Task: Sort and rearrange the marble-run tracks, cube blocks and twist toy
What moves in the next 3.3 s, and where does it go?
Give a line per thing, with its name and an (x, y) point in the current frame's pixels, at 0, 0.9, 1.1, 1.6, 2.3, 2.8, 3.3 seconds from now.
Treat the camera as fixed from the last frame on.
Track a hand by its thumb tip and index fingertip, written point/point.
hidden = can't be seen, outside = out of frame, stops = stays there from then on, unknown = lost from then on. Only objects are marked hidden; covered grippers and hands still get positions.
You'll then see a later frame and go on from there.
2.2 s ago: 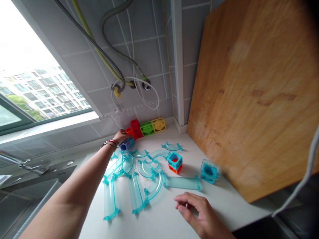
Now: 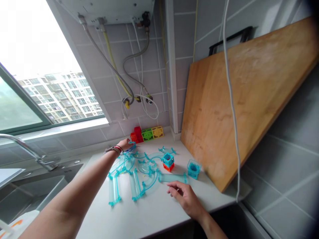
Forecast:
purple cube block: (128, 149) (132, 154) (145, 194) (159, 210) (137, 192) (139, 191) (146, 196)
teal cube block: (133, 145) (130, 144) (142, 180) (161, 199) (170, 188) (163, 198) (162, 198)
left hand: (134, 143)/(132, 142) (128, 153)/(129, 149) (141, 189)/(137, 176) (161, 215)/(155, 195) (132, 192)/(136, 189) (132, 194)/(136, 191) (148, 212)/(145, 194)
right hand: (170, 188)/(166, 187) (171, 188)/(167, 186) (171, 189)/(167, 188) (166, 207)/(162, 189) (174, 193)/(171, 179) (169, 206)/(163, 187) (168, 205)/(163, 185)

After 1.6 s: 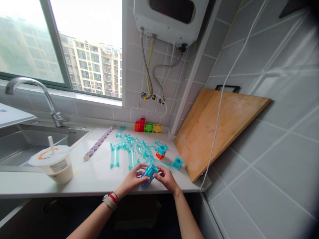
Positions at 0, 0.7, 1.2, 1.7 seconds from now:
purple cube block: (146, 180) (132, 165) (134, 163) (140, 167)
teal cube block: (151, 171) (159, 167) (152, 173) (151, 172)
left hand: (150, 179)/(148, 167) (130, 161)/(134, 160) (132, 161)/(134, 161) (143, 174)/(141, 164)
right hand: (154, 176)/(153, 167) (162, 169)/(161, 162) (154, 178)/(153, 166) (154, 177)/(154, 164)

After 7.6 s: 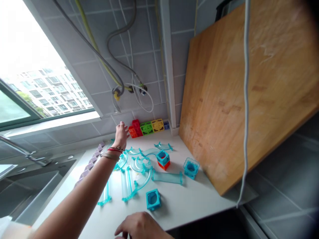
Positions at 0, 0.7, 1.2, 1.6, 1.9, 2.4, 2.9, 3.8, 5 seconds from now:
teal cube block: (191, 169) (191, 169) (191, 169) (191, 169) (192, 170) (188, 175) (149, 193) stops
left hand: (122, 121)/(126, 124) (144, 205)/(140, 189) (152, 207)/(150, 191) (149, 207)/(148, 194) (150, 206)/(148, 191) (150, 208)/(148, 190) (150, 208)/(150, 191) (151, 206)/(147, 196) (153, 207)/(150, 188)

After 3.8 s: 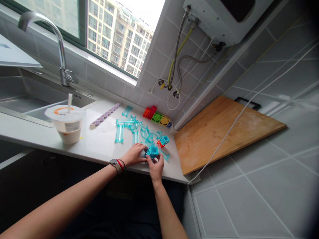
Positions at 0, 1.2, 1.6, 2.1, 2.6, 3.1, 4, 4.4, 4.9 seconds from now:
right hand: (148, 157)/(156, 152) (153, 156)/(151, 152) (153, 157)/(152, 151) (155, 152)/(157, 144) (156, 151)/(158, 143) (156, 151)/(159, 143) (148, 152)/(150, 145) (163, 134)/(164, 130) (169, 150)/(172, 148)

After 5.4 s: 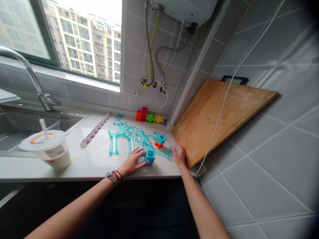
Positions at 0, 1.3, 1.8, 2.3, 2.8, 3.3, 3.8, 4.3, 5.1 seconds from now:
teal cube block: (149, 161) (149, 161) (149, 161) (149, 161) (149, 161) (149, 161) (149, 161) (149, 161) (155, 164)
teal cube block: (161, 139) (163, 137) (173, 140) (171, 151) (170, 152) (166, 149) (152, 147) stops
orange cube block: (159, 144) (153, 141) (156, 141) (159, 140) (159, 143) stops
left hand: (149, 163)/(149, 156) (159, 144)/(158, 136) (162, 143)/(162, 138) (162, 143)/(163, 139) (166, 140)/(163, 138) (166, 151)/(171, 144) (151, 151)/(150, 141) (149, 154)/(149, 143) (154, 154)/(154, 152)
right hand: (174, 146)/(175, 143) (165, 141)/(168, 134) (178, 143)/(176, 140) (177, 152)/(175, 151) (176, 152)/(172, 156) (169, 155)/(171, 147) (166, 156)/(164, 152) (165, 155)/(163, 153) (154, 166)/(155, 157)

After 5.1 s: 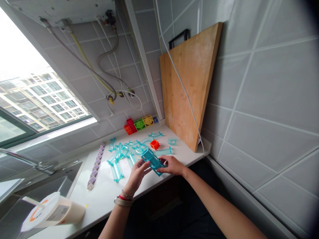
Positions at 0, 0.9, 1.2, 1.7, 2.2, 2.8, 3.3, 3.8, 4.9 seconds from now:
teal cube block: (159, 169) (164, 164) (165, 164) (165, 162) (163, 165) (164, 165) (164, 165) (164, 165) (156, 164)
teal cube block: (154, 162) (157, 161) (157, 161) (157, 159) (155, 168) (155, 169) (155, 168) (155, 169) (147, 161)
teal cube block: (148, 155) (149, 157) (149, 158) (149, 157) (147, 171) (146, 171) (146, 170) (146, 172) (139, 157)
left hand: (150, 161)/(151, 158) (152, 164)/(149, 166) (153, 164)/(149, 166) (151, 165)/(149, 162) (153, 174)/(152, 164) (153, 174)/(152, 166) (153, 175)/(149, 163) (154, 180)/(151, 161) (141, 162)/(136, 147)
right hand: (157, 172)/(156, 162) (159, 165)/(161, 162) (160, 164)/(161, 162) (159, 166)/(160, 159) (159, 176)/(156, 163) (159, 176)/(156, 163) (160, 175)/(157, 163) (160, 174)/(155, 158) (156, 167)/(156, 158)

